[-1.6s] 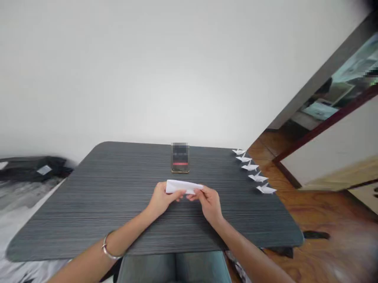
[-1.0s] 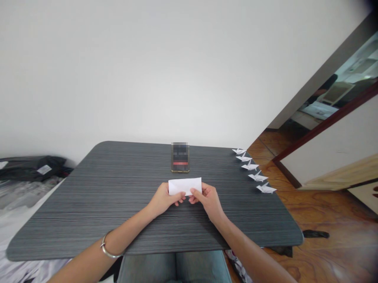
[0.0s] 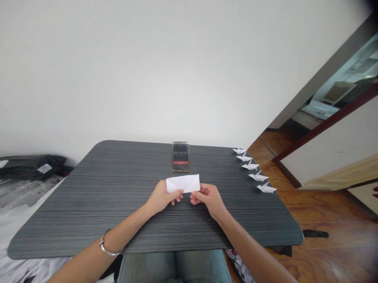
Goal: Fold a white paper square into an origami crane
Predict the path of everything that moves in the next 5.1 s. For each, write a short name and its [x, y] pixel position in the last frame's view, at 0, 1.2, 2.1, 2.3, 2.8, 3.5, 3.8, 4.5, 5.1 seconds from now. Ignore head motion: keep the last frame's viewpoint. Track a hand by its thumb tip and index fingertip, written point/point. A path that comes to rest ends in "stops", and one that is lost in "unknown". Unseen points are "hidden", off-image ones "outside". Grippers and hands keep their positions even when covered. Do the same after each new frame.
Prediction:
white origami paper sheet: [183, 184] [185, 186] [187, 185] [189, 183] [195, 179] [185, 190] [186, 187] [182, 182] [185, 186]
left hand: [185, 191]/[184, 192] [187, 195]/[186, 196] [185, 194]/[182, 197] [184, 192]/[180, 195] [176, 180]/[174, 183] [182, 185]/[181, 182] [186, 192]/[182, 174] [183, 190]/[178, 170] [182, 191]/[182, 175]
right hand: [191, 193]/[191, 194] [188, 192]/[189, 197] [191, 189]/[191, 198] [193, 187]/[193, 196] [198, 184]/[197, 192] [193, 185]/[189, 190] [190, 190]/[188, 191] [191, 189]/[194, 195] [198, 187]/[194, 183]

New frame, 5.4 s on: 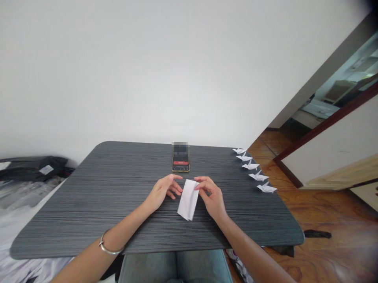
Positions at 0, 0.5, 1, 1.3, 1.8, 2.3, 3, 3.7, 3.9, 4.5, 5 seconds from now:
white origami paper sheet: [188, 200] [187, 202] [185, 190] [186, 188] [193, 182] [188, 185] [187, 184] stops
left hand: [173, 176]/[182, 179] [186, 196]/[187, 181] [180, 187]/[183, 177] [179, 184]/[177, 166] [182, 198]/[184, 186] [183, 188]/[186, 182] [186, 189]/[179, 178] [185, 191]/[179, 169] [184, 190]/[178, 167] [185, 188]/[170, 161] [184, 187]/[175, 165]
right hand: [200, 188]/[196, 190] [194, 190]/[191, 193] [199, 187]/[197, 187] [193, 194]/[190, 190] [196, 188]/[194, 186] [194, 187]/[191, 187] [192, 187]/[191, 185] [191, 188]/[191, 187] [192, 188]/[197, 178] [191, 188]/[190, 187] [190, 189]/[190, 187]

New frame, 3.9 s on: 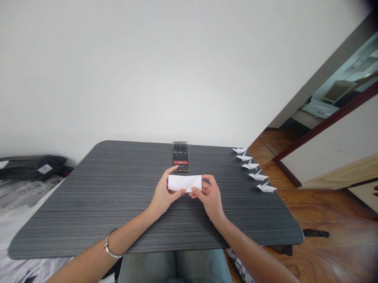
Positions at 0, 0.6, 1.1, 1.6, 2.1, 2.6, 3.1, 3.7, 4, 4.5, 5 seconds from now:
white origami paper sheet: [185, 183] [185, 185] [185, 185] [186, 185] [184, 187] [186, 191] [186, 193] [184, 183] stops
left hand: [185, 190]/[178, 167] [186, 188]/[170, 161] [184, 187]/[176, 165] [184, 186]/[179, 167] [184, 188]/[182, 182] [184, 189]/[184, 192] [185, 192]/[184, 195] [184, 184]/[183, 183] stops
right hand: [192, 187]/[198, 178] [191, 188]/[190, 187] [191, 189]/[191, 187] [191, 189]/[190, 186] [190, 191]/[190, 188] [191, 192]/[191, 189] [193, 192]/[192, 190] [197, 184]/[196, 181] [198, 184]/[202, 182] [193, 187]/[192, 190] [192, 187]/[191, 189]

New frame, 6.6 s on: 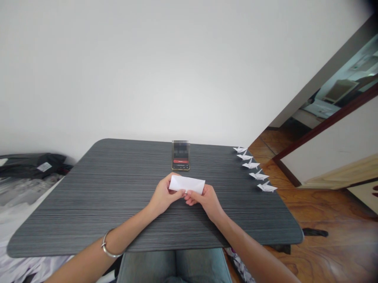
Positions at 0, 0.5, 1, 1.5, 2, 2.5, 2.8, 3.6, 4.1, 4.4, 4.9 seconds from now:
left hand: [186, 191]/[182, 182] [186, 190]/[181, 181] [185, 187]/[183, 181] [183, 184]/[180, 179] [184, 186]/[179, 190] [187, 191]/[184, 190] [185, 191]/[183, 182] [179, 182]/[181, 179] [185, 186]/[177, 189] [188, 193]/[181, 192] [186, 189]/[180, 184]
right hand: [187, 191]/[185, 193] [187, 192]/[187, 193] [192, 186]/[190, 188] [194, 185]/[191, 186] [195, 185]/[189, 189] [190, 189]/[188, 191] [192, 188]/[190, 191] [193, 187]/[191, 191] [191, 189]/[189, 187] [185, 196]/[184, 198] [189, 194]/[189, 198]

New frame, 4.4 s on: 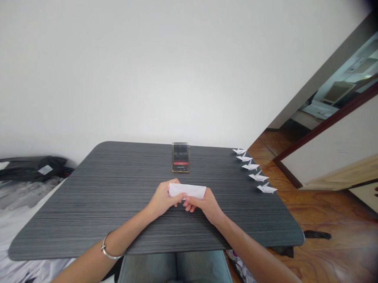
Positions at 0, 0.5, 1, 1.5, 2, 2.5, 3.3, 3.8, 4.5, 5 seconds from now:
white origami paper sheet: [187, 190] [184, 188] [181, 183] [185, 181] [192, 176] [188, 179] [182, 192] [186, 185] [184, 188] [189, 179]
left hand: [188, 195]/[180, 194] [186, 191]/[180, 186] [182, 186]/[177, 182] [183, 190]/[180, 178] [171, 175]/[171, 169] [174, 177]/[175, 177] [180, 188]/[179, 184] [180, 188]/[179, 174] [174, 183]/[178, 181] [170, 178]/[172, 168]
right hand: [185, 198]/[184, 199] [189, 196]/[189, 200] [195, 188]/[193, 190] [193, 190]/[191, 194] [198, 185]/[196, 189] [195, 187]/[193, 192] [194, 189]/[193, 193] [197, 185]/[194, 191] [204, 183]/[196, 181] [202, 184]/[207, 169]

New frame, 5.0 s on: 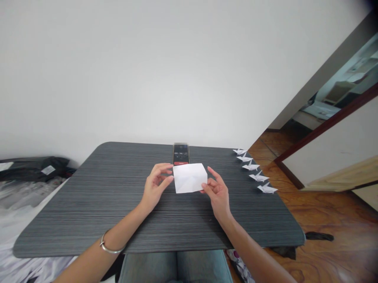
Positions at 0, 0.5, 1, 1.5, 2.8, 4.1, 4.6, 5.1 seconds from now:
white origami paper sheet: [190, 178] [187, 181] [191, 186] [185, 186] [186, 197] [189, 193] stops
left hand: [172, 177]/[174, 167] [179, 182]/[179, 183] [181, 187]/[184, 187] [179, 184]/[180, 182] [187, 189]/[186, 194] [188, 189]/[181, 191] [188, 188]/[184, 183] [190, 193]/[184, 195]
right hand: [203, 183]/[208, 168] [199, 187]/[203, 170] [197, 189]/[196, 180] [196, 188]/[193, 186] [191, 192]/[189, 196] [194, 186]/[191, 194] [190, 192]/[190, 196] [191, 192]/[195, 196]

